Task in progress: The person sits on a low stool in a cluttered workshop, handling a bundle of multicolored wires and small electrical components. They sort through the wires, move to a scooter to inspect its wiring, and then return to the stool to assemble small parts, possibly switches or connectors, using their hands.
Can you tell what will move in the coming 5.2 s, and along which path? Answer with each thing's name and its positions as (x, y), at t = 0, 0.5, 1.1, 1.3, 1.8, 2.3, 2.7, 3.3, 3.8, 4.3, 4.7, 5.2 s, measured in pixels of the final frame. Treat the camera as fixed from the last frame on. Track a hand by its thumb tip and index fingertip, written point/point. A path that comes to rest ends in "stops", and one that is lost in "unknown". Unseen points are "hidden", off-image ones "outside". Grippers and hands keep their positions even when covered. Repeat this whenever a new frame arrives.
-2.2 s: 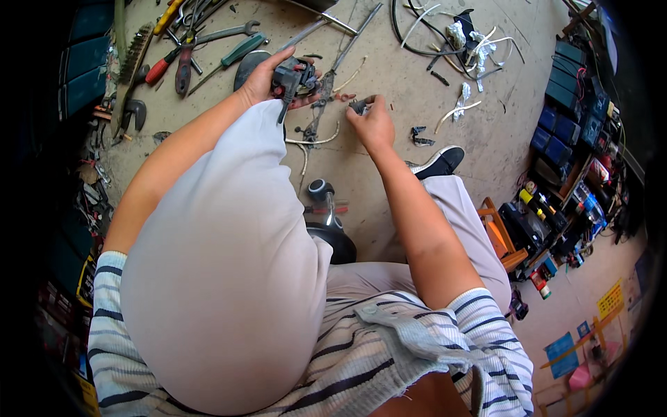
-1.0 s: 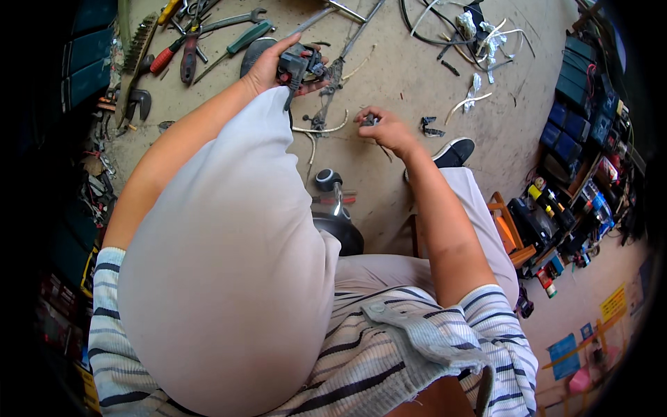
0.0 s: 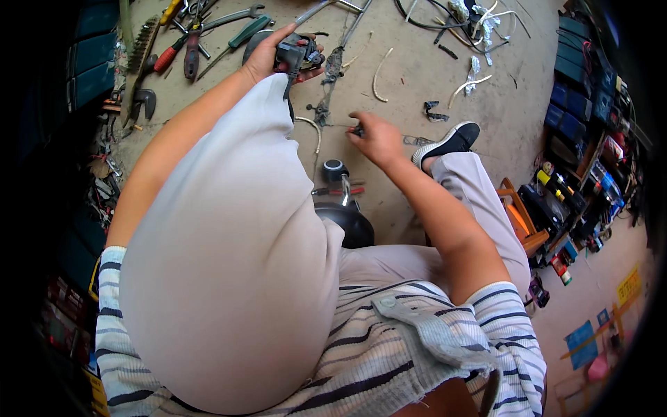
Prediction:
bunch of small black switch parts: (357, 130) (323, 114) (348, 107) (370, 102) (364, 99) (363, 102) (365, 97) (401, 80) (353, 82) (337, 80) (344, 104) (342, 114)
right hand: (352, 134)/(356, 116) (323, 127)/(328, 107) (338, 112)/(346, 103) (358, 106)/(363, 100) (358, 107)/(369, 93) (361, 110)/(368, 103) (361, 84)/(358, 85) (430, 67)/(397, 52) (341, 80)/(343, 75) (335, 88)/(337, 77) (341, 113)/(345, 102) (341, 121)/(344, 108)

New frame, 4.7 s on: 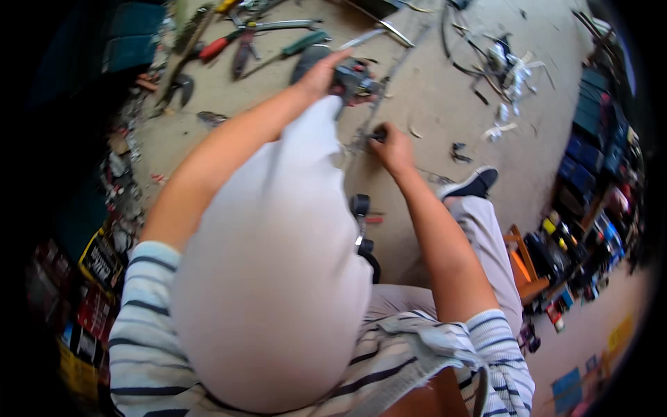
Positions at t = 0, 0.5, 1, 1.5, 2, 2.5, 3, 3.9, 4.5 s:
black switch housing with red button: (353, 80) (355, 81) (353, 76) (342, 27) hidden (582, 339) (482, 280) (560, 218) hidden
bunch of small black switch parts: (379, 133) (376, 143) (377, 143) (431, 184) (509, 311) (549, 350) (560, 316) (493, 241) (590, 314)
small green switch piece: hidden hidden hidden hidden hidden (546, 407) (590, 322) (612, 312) (622, 307)
left hand: (349, 48)/(368, 63) (354, 48)/(366, 68) (344, 45)/(363, 58) outside/(351, 4) unknown
right hand: (375, 141)/(380, 132) (373, 150)/(378, 137) (375, 150)/(380, 137) (428, 178)/(430, 169) (525, 309)/(513, 302) (566, 352)/(564, 342) (565, 325)/(569, 283) (494, 238)/(484, 225) (597, 309)/(592, 292)

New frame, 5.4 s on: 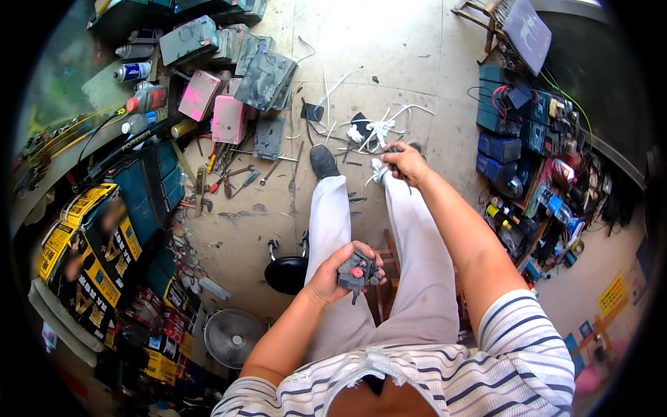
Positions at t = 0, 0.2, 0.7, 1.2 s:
black switch housing with red button: (357, 272) (363, 249) (379, 197) (386, 188)
bunch of small black switch parts: (392, 151) (395, 121) (386, 82) (384, 81)
left hand: (348, 245)/(368, 257) (349, 226)/(371, 235) (367, 188)/(387, 194) (376, 179)/(395, 184)
right hand: (382, 157)/(384, 149) (386, 129)/(387, 121) (380, 89)/(385, 84) (382, 85)/(385, 81)

